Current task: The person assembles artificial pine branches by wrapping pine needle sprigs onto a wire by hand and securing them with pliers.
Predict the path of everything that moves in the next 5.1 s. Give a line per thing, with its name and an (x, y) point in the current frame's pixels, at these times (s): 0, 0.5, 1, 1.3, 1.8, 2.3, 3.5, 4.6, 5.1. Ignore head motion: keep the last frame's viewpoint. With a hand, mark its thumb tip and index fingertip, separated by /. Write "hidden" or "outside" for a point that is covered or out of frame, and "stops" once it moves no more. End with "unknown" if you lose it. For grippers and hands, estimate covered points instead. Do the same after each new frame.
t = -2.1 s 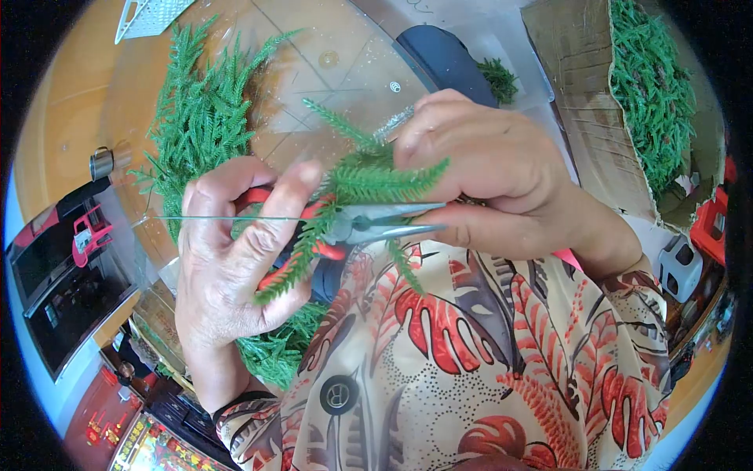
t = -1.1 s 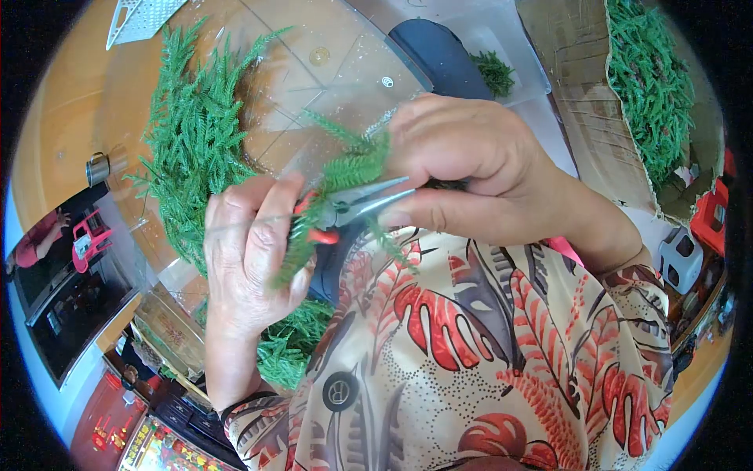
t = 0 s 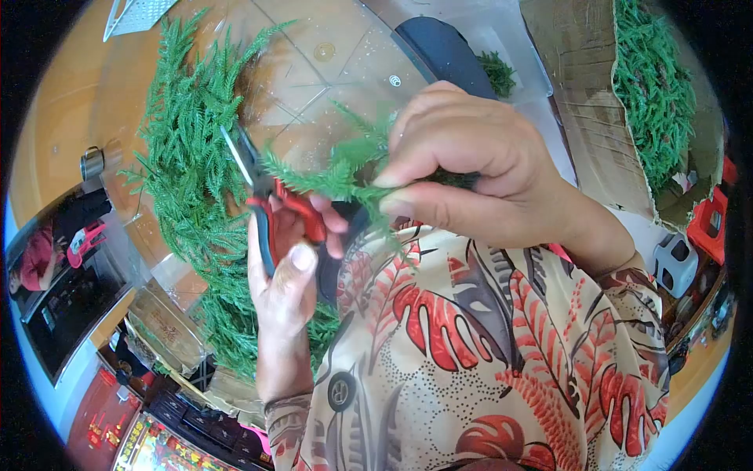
red-handled needle-nose pliers: (268, 194) (298, 120) (301, 111) (307, 109) (301, 114) (297, 120) (272, 126) stops
artificial pine branch with wire stem: (353, 174) (393, 149) (486, 100) (525, 35) (490, 66) (485, 72) hidden hidden hidden
left hand: (307, 245)/(288, 182) (314, 143)/(276, 127) (329, 139)/(274, 117) (326, 135)/(280, 113) (320, 138)/(275, 118) (316, 144)/(271, 125) (175, 187)/(177, 190) (224, 237)/(218, 224) (131, 236)/(135, 217)
right hand: (399, 203)/(402, 187) (475, 117)/(446, 138) (525, 25)/(504, 62) (558, 5)/(540, 17) (504, 56)/(502, 55) (509, 80)/(505, 70) (474, 66)/(464, 61) (477, 171)/(468, 161) (219, 227)/(170, 210)

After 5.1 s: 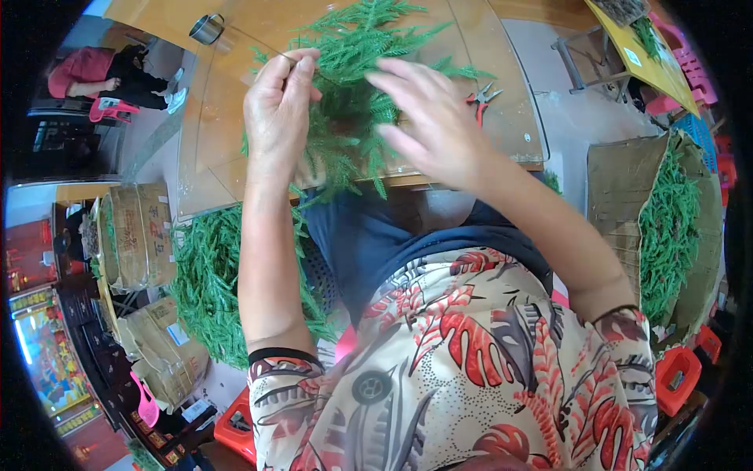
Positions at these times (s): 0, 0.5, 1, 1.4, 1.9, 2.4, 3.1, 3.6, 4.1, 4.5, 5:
artificial pine branch with wire stem: (347, 92) (227, 114) (380, 157) (405, 183) (424, 149) (440, 135) (416, 173) (418, 166) (420, 180) (421, 185) (417, 193)
left hand: (311, 63)/(318, 59) (107, 174)/(114, 137) (240, 228)/(237, 194) (264, 199)/(283, 203) (231, 84)/(255, 89) (162, 41)/(172, 27) (318, 186)/(358, 179) (354, 192)/(375, 148) (406, 186)/(385, 133) (415, 191)/(395, 168) (416, 206)/(400, 186)
right hand: (392, 126)/(382, 78) (364, 97)/(354, 66) (420, 116)/(386, 118) (427, 142)/(394, 149) (447, 126)/(422, 133) (480, 94)/(432, 94) (449, 163)/(426, 166) (447, 163)/(434, 155) (440, 181)/(437, 174) (444, 187)/(438, 176) (439, 183)/(429, 193)

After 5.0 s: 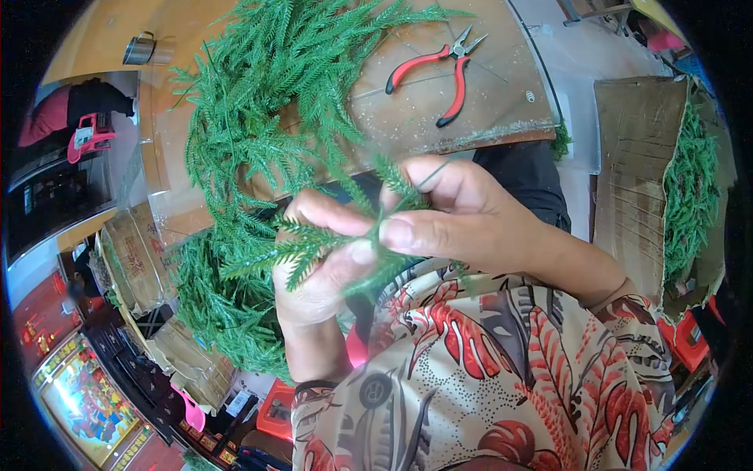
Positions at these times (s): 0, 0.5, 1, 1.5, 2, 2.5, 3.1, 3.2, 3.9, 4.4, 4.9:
artificial pine branch with wire stem: (367, 238) (359, 245) (363, 255) (374, 253) (376, 246) (375, 245) (375, 240) (379, 244) (410, 269) (414, 204) (426, 203)
left hand: (369, 256)/(346, 223) (357, 270)/(334, 222) (348, 281)/(324, 233) (359, 280)/(350, 237) (365, 265)/(354, 229) (372, 260)/(357, 233) (338, 248)/(356, 230) (344, 243)/(366, 230) (396, 293)/(409, 260) (396, 201)/(384, 206) (394, 219)/(396, 193)
right hand: (392, 230)/(386, 231) (388, 246)/(363, 233) (386, 260)/(380, 245) (399, 265)/(392, 254) (394, 255)/(395, 243) (388, 238)/(391, 244) (392, 231)/(387, 243) (399, 233)/(396, 246) (418, 270)/(427, 256) (426, 216)/(426, 207) (438, 216)/(440, 198)

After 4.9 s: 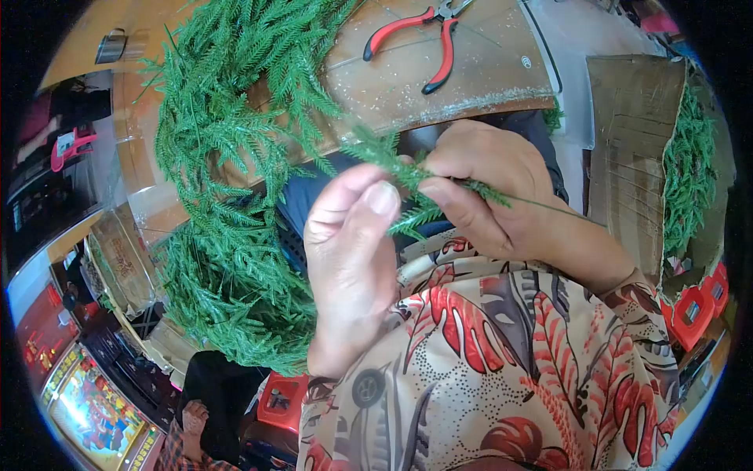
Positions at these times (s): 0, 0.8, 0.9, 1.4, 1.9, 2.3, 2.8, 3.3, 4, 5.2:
artificial pine branch with wire stem: (414, 180) (413, 226) (412, 230) (422, 232) (431, 247) (434, 197) (456, 210) (408, 164) (416, 194) (421, 207)
left hand: (376, 200)/(378, 169) (345, 250)/(387, 216) (346, 249)/(385, 222) (382, 226)/(402, 199) (419, 278)/(433, 231) (418, 199)/(398, 208) (435, 234)/(412, 228) (383, 179)/(367, 184) (378, 204)/(374, 179) (350, 222)/(384, 203)
right hand: (429, 195)/(431, 173) (438, 205)/(433, 209) (438, 214)/(433, 212) (445, 217)/(436, 218) (447, 244)/(448, 226) (449, 194)/(447, 188) (467, 187)/(467, 193) (422, 152)/(413, 151) (443, 206)/(431, 183) (445, 179)/(424, 198)

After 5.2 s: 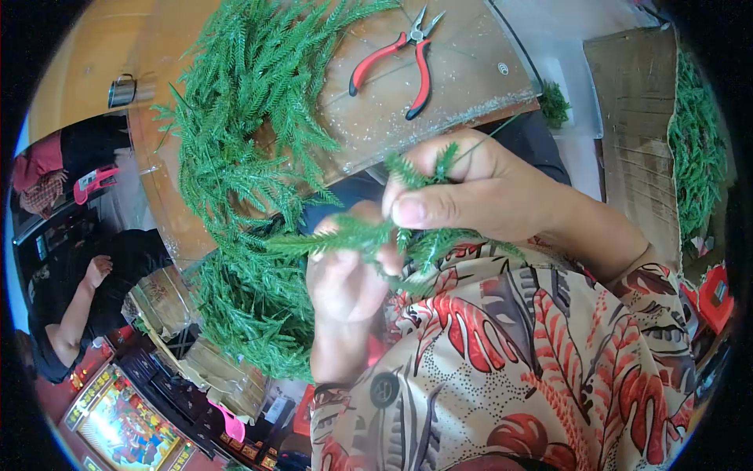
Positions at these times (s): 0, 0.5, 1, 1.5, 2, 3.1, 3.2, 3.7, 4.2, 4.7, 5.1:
artificial pine branch with wire stem: (394, 232) (402, 245) (389, 250) (399, 201) (385, 210) (378, 217) (384, 220) (384, 229) (390, 212) (391, 207) (385, 218)
left hand: (338, 250)/(368, 230) (360, 239)/(389, 235) (360, 272)/(396, 279) (387, 203)/(368, 207) (381, 216)/(369, 196) (342, 234)/(349, 209) (349, 237)/(348, 217) (376, 254)/(352, 216) (364, 228)/(345, 218) (363, 223)/(345, 222) (361, 253)/(337, 218)
right hand: (403, 210)/(396, 224) (406, 237)/(408, 241) (396, 246)/(405, 237) (397, 195)/(406, 203) (403, 226)/(400, 205) (399, 229)/(395, 218) (396, 238)/(390, 219) (393, 221)/(385, 214) (390, 225)/(380, 210) (391, 226)/(375, 208) (401, 217)/(374, 185)

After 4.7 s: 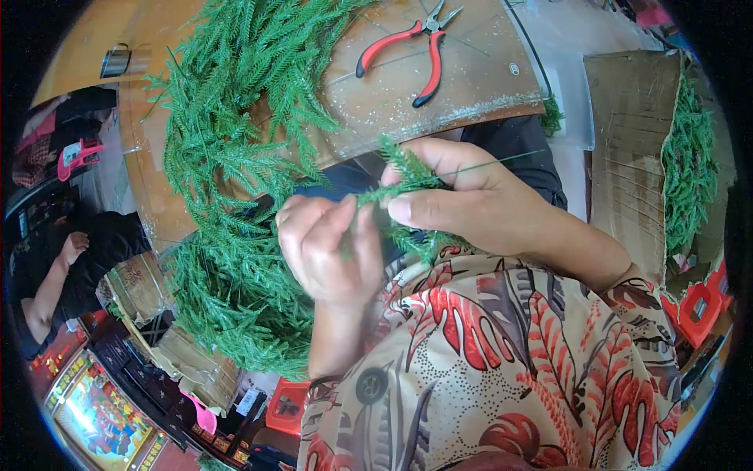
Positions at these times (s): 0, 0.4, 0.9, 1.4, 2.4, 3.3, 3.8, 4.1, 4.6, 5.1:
red-handled needle-nose pliers: (421, 40) (421, 40) (421, 40) (421, 40) (421, 40) (421, 40) (404, 38) (349, 102) (388, 145) (395, 156)
artificial pine branch with wire stem: (398, 192) (393, 202) (411, 178) (458, 153) (440, 96) (551, 49) (569, 47) (554, 50) (529, 70) (520, 87)
left hand: (363, 208)/(346, 205) (365, 238)/(339, 200) (380, 191)/(365, 181) (445, 194)/(431, 168) (446, 169)/(413, 147) (391, 80)/(370, 46) (417, 61)/(393, 28) (372, 192)/(371, 73) (393, 230)/(385, 123) (395, 219)/(401, 117)
right hand: (400, 211)/(383, 191) (415, 201)/(383, 167) (431, 168)/(411, 153) (476, 148)/(454, 128) (453, 181)/(443, 123) (551, 104)/(521, 78) (596, 126)/(553, 89) (575, 128)/(545, 101) (553, 154)/(530, 136) (553, 180)/(522, 173)

